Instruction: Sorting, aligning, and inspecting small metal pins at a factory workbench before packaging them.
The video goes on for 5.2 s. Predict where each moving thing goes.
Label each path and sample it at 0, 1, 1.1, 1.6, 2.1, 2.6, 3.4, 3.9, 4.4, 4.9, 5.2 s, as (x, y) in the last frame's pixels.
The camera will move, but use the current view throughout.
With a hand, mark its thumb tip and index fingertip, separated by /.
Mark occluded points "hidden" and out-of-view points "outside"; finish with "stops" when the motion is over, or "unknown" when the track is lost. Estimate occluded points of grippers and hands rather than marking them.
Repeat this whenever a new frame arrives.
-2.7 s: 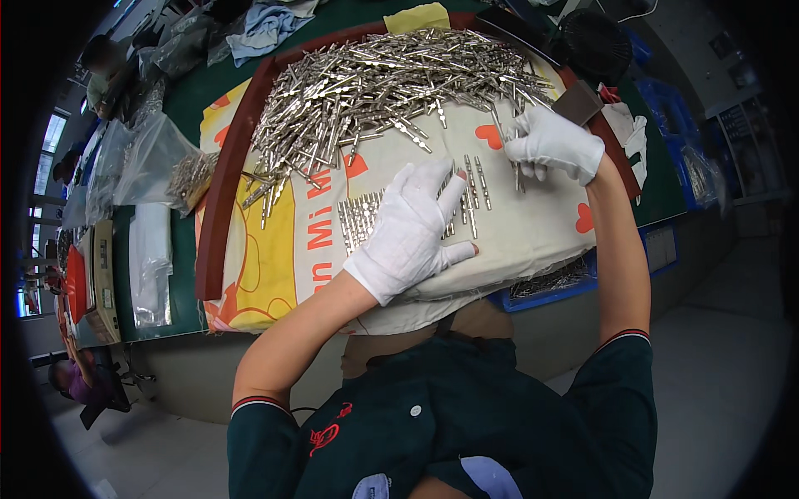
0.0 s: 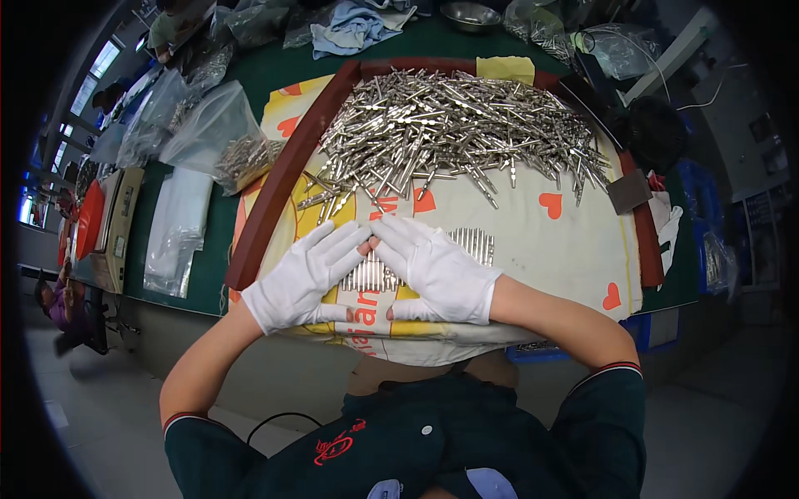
row of aligned metal pins: (399, 264) (422, 255) (422, 255) (422, 255) (422, 255) (422, 255) (422, 255) (401, 242) (402, 244) stops
handful of metal pins: hidden (386, 143) (385, 144) (413, 137) (532, 214) (521, 227) (498, 254) (517, 260) (518, 260) stops
left hand: (352, 323)/(363, 244) (333, 205)/(324, 191) (334, 204)/(325, 191) (333, 202)/(329, 189) (330, 200)/(326, 186) (434, 231)/(437, 196) (435, 227)/(444, 206) (482, 320)/(520, 259) unknown
right hand: (386, 312)/(374, 236) (402, 158)/(401, 155) (402, 158)/(401, 154) (407, 149)/(406, 132) (518, 181)/(509, 193) (493, 227)/(499, 218) (488, 232)/(500, 240) (547, 265)/(536, 248) (571, 250)/(558, 240) (525, 295)/(517, 203) (525, 285)/(529, 212)

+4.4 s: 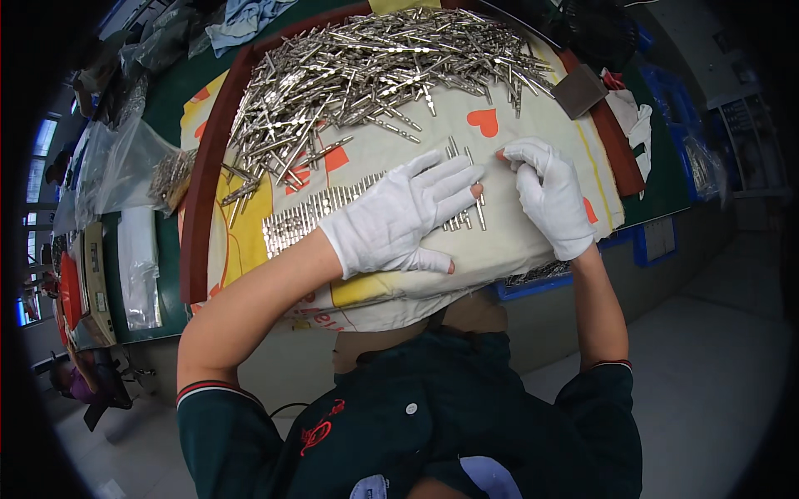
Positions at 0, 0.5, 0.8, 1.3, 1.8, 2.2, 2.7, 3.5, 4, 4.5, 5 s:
row of aligned metal pins: (346, 205) (346, 207) (347, 207) (359, 211) (361, 204) (356, 204) (390, 208) (405, 209) (387, 210) stops
handful of metal pins: (458, 190) (460, 190) (463, 196) (475, 201) (471, 202) (465, 205) hidden hidden hidden hidden hidden
handful of metal pins: hidden hidden hidden hidden hidden hidden hidden hidden hidden (354, 101) (382, 74)
right hand: (523, 166)/(504, 157) (480, 228)/(443, 127) (477, 216)/(458, 133) (495, 206)/(504, 202) (485, 214)/(496, 199) (459, 139)/(469, 139) (458, 122)/(467, 124) (442, 254)/(423, 151) (423, 168)/(401, 124) (371, 112)/(357, 106) (366, 86)/(367, 82)

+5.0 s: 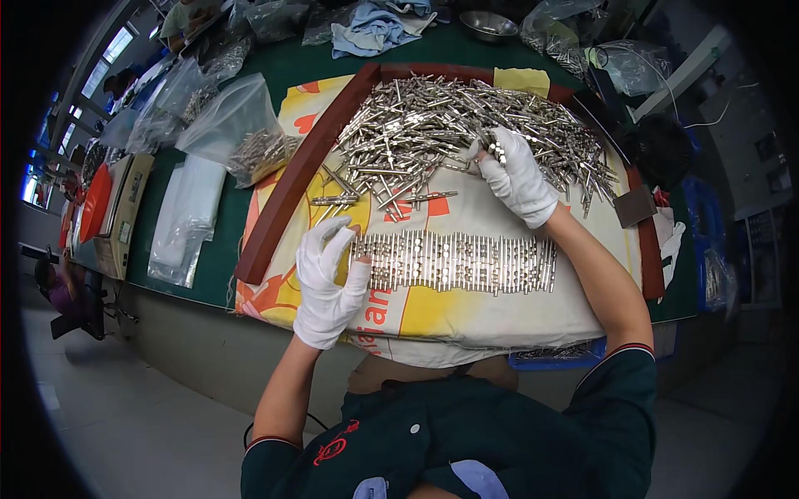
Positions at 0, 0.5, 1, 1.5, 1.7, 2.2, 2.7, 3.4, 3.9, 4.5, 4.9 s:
row of aligned metal pins: (452, 261) (452, 261) (452, 261) (452, 261) (452, 261) (453, 256) (450, 249) (455, 248) (444, 252) (458, 265) (423, 263)
handful of metal pins: (492, 148) (572, 204) (582, 250) (563, 264) (562, 266) (567, 276) (568, 281) (572, 276) (574, 273) hidden hidden
left hand: (363, 260)/(350, 232) (350, 259)/(344, 235) (343, 257)/(343, 233) (367, 264)/(369, 235) (501, 311)/(513, 246) (560, 303)/(574, 246) (562, 308)/(581, 250) (564, 300)/(577, 245) (542, 322)/(569, 254) (447, 313)/(458, 238) (408, 310)/(390, 223)
right hand: (476, 154)/(477, 150) (553, 193)/(553, 187) (567, 236)/(567, 240) (575, 253)/(577, 242) (574, 279)/(574, 267) (573, 284)/(576, 271) (583, 284)/(588, 285) (583, 294)/(586, 288) (566, 299)/(587, 263) (539, 309)/(552, 264) (416, 301)/(424, 232)

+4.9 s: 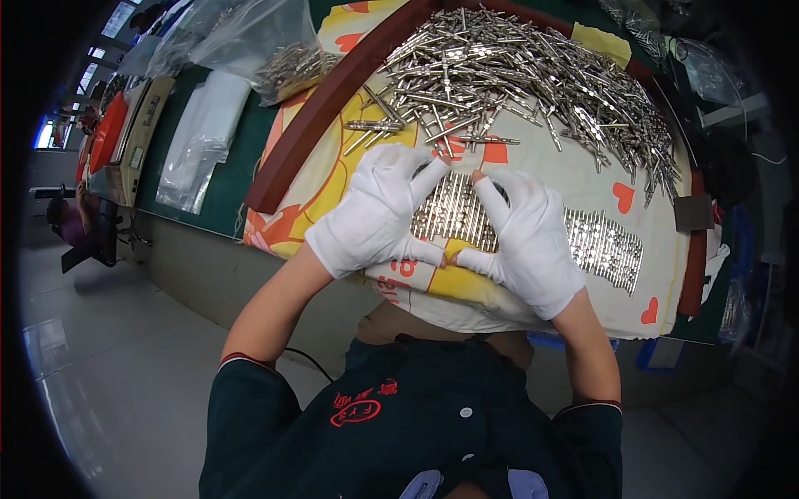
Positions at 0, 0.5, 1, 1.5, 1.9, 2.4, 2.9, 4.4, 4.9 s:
row of aligned metal pins: (464, 212) (463, 212) (473, 206) (476, 207) (477, 208) (474, 206) (482, 208) (484, 214) (485, 216)
left hand: (444, 265)/(440, 161) (446, 264)/(450, 172) (354, 221)/(346, 189) (350, 217)/(353, 196) (349, 216)/(354, 195) (374, 267)/(395, 228) (394, 304)/(403, 228) (385, 291)/(383, 213) unknown
right hand: (454, 256)/(480, 179) (447, 250)/(469, 176) (458, 291)/(470, 212) (420, 316)/(416, 236) (412, 312)/(413, 236) (423, 314)/(421, 241) (407, 307)/(414, 246) (389, 295)/(391, 235) (391, 293)/(392, 235)

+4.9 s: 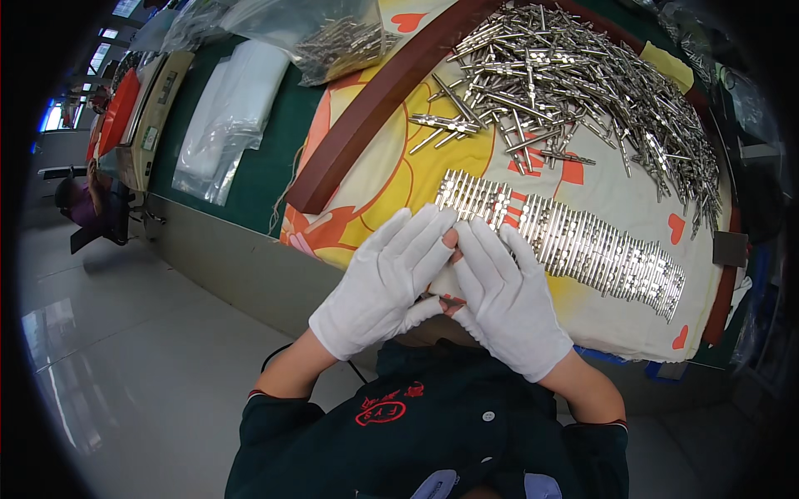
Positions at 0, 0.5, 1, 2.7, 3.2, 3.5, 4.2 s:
row of aligned metal pins: (558, 240) (558, 239) (562, 233) (562, 232) (546, 234) (593, 253) (593, 253)
single metal pin: hidden hidden hidden hidden (498, 221) (499, 224) (567, 207)
right hand: (449, 308)/(459, 249) (447, 304)/(456, 250) (511, 314)/(519, 275) (500, 313)/(508, 271) (558, 219)/(540, 191) (554, 208)/(528, 183) (580, 180)/(573, 176)

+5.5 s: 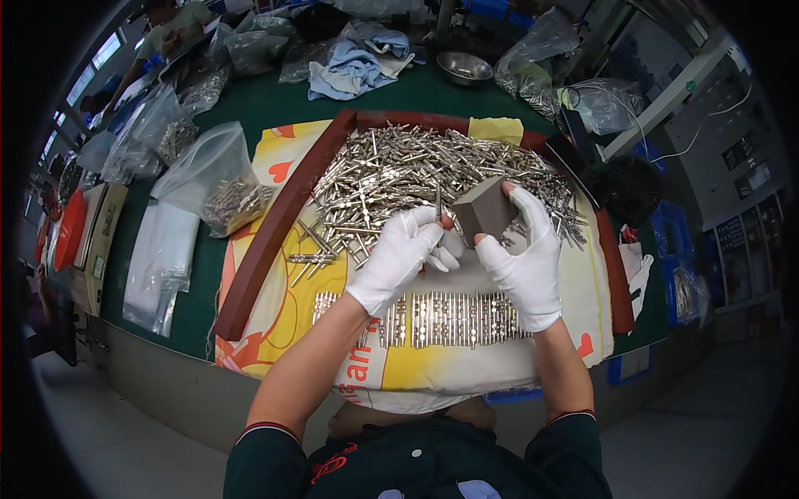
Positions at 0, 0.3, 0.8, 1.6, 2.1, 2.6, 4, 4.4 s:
dark grey sanding block: (486, 211) (483, 200) (495, 204) (476, 217) (485, 216) (509, 210) (496, 217) (493, 220)
single metal pin: (438, 205) (436, 207) (449, 214) (445, 222) (441, 222) (439, 205) stops
left hand: (436, 226)/(452, 227) (433, 226)/(448, 224) (445, 233)/(455, 239) (442, 234)/(455, 238) (437, 237)/(443, 239) (438, 226)/(443, 236) (445, 230)/(452, 240) (441, 225)/(443, 241)
right hand: (475, 241)/(503, 189) (467, 218)/(489, 183) (484, 218)/(503, 184) (465, 243)/(492, 195) (469, 239)/(498, 194) (494, 228)/(523, 193) (480, 235)/(505, 198) (480, 237)/(506, 200)

